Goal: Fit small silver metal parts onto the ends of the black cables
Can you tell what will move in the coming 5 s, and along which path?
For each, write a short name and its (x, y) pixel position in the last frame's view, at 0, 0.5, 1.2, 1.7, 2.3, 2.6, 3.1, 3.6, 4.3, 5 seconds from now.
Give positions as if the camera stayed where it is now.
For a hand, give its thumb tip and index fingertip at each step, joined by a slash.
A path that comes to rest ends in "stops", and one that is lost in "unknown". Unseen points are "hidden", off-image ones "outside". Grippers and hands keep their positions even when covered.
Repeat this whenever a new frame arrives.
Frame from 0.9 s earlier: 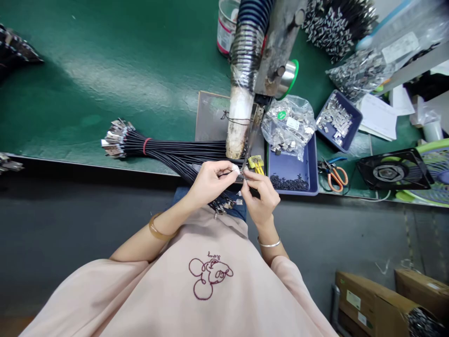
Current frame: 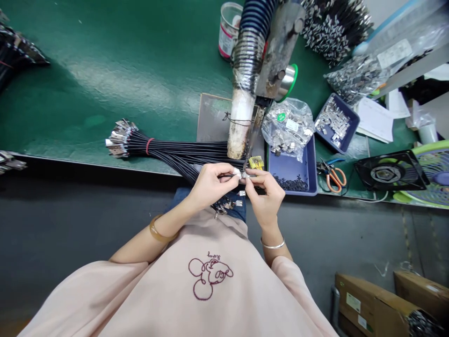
small silver metal connector: (245, 175) (245, 172) (246, 172) (245, 173) (244, 175) (244, 172) (246, 177) (247, 188) (242, 186) (243, 184)
left hand: (236, 178)/(237, 182) (237, 174)/(240, 177) (238, 175)/(241, 178) (238, 177)/(240, 181) (238, 177)/(241, 176) (239, 174)/(241, 173) (240, 178)/(241, 178) (238, 187)/(237, 190) (237, 187)/(237, 190) (236, 185)/(239, 188)
right hand: (248, 180)/(246, 183) (247, 177)/(244, 182) (248, 179)/(245, 182) (248, 181)/(245, 184) (246, 180)/(245, 184) (246, 176)/(244, 180) (249, 179)/(250, 181) (250, 190)/(250, 193) (248, 184)/(249, 186) (247, 183)/(249, 185)

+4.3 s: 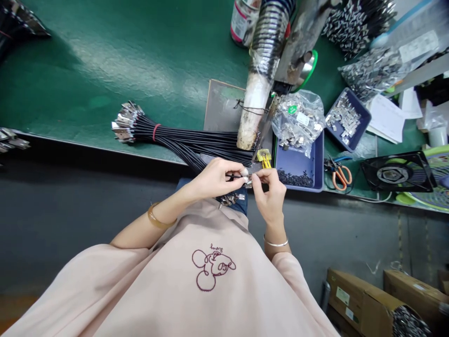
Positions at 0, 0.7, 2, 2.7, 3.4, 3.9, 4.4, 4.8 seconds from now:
right hand: (256, 176)/(256, 178) (255, 175)/(256, 177) (258, 175)/(258, 179) (285, 166)/(286, 169) (257, 169)/(252, 176) stops

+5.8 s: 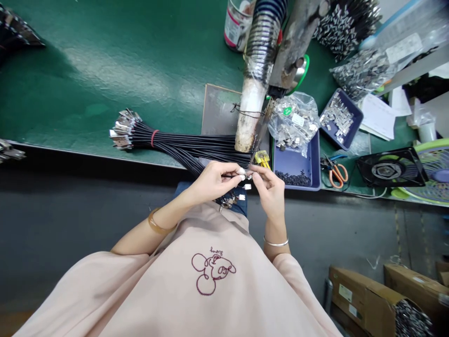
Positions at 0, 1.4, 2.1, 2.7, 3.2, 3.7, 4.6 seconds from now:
left hand: (244, 178)/(243, 183) (246, 169)/(246, 173) (245, 172)/(245, 175) (239, 224)/(249, 222) (238, 232)/(238, 226) (238, 232)/(235, 230) (274, 219)/(271, 220)
right hand: (254, 173)/(250, 169) (256, 173)/(256, 175) (256, 174)/(256, 179) (325, 189)/(322, 190) unknown

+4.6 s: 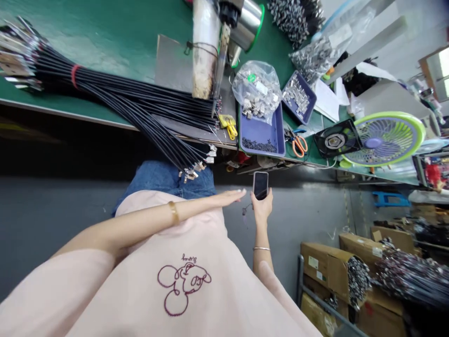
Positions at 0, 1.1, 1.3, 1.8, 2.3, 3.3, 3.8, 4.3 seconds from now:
smartphone: (261, 185) (243, 203) (242, 199) (242, 199) (241, 199) (241, 198) (240, 199) (244, 204)
left hand: (245, 190)/(244, 195) (237, 176)/(260, 196) (234, 173)/(259, 194) (235, 173)/(257, 189) (236, 174)/(257, 189) (236, 174)/(254, 190) (238, 175)/(255, 191) (246, 182)/(258, 200)
right hand: (251, 191)/(270, 187) (262, 204)/(262, 190) (252, 220)/(251, 208) (238, 228)/(241, 214) (235, 225)/(236, 212) (260, 228)/(254, 214) (261, 226)/(254, 214) (269, 222)/(261, 210)

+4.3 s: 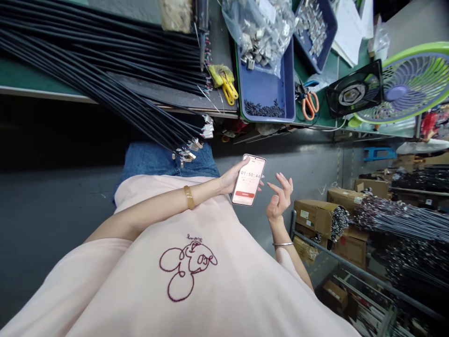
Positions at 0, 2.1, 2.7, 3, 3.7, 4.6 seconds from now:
smartphone: (248, 180) (274, 151) hidden hidden hidden hidden
right hand: (276, 195)/(266, 184) (266, 131)/(276, 123) unknown

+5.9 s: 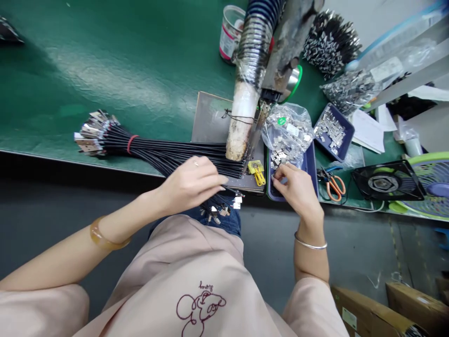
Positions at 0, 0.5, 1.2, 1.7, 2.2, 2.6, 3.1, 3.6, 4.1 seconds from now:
black cable: (223, 187) (221, 182) (222, 182) (224, 184) (220, 181) (221, 179) stops
small silver metal connector: (275, 175) (285, 179) (242, 182) (240, 180) (243, 182) (246, 178) stops
left hand: (221, 183)/(223, 185) (233, 185)/(234, 190) (235, 185)/(236, 189) (234, 186)/(233, 190) (236, 186)/(236, 191) (236, 180)/(236, 188) (238, 175)/(237, 182) (237, 177)/(237, 184) (238, 179)/(239, 180)
right hand: (277, 179)/(276, 181) (281, 179)/(284, 186) (243, 187)/(241, 187) (242, 188)/(240, 187) (256, 190)/(253, 190) (250, 188)/(250, 188) (247, 186)/(245, 189) (243, 189)/(243, 193) (247, 185)/(247, 187)

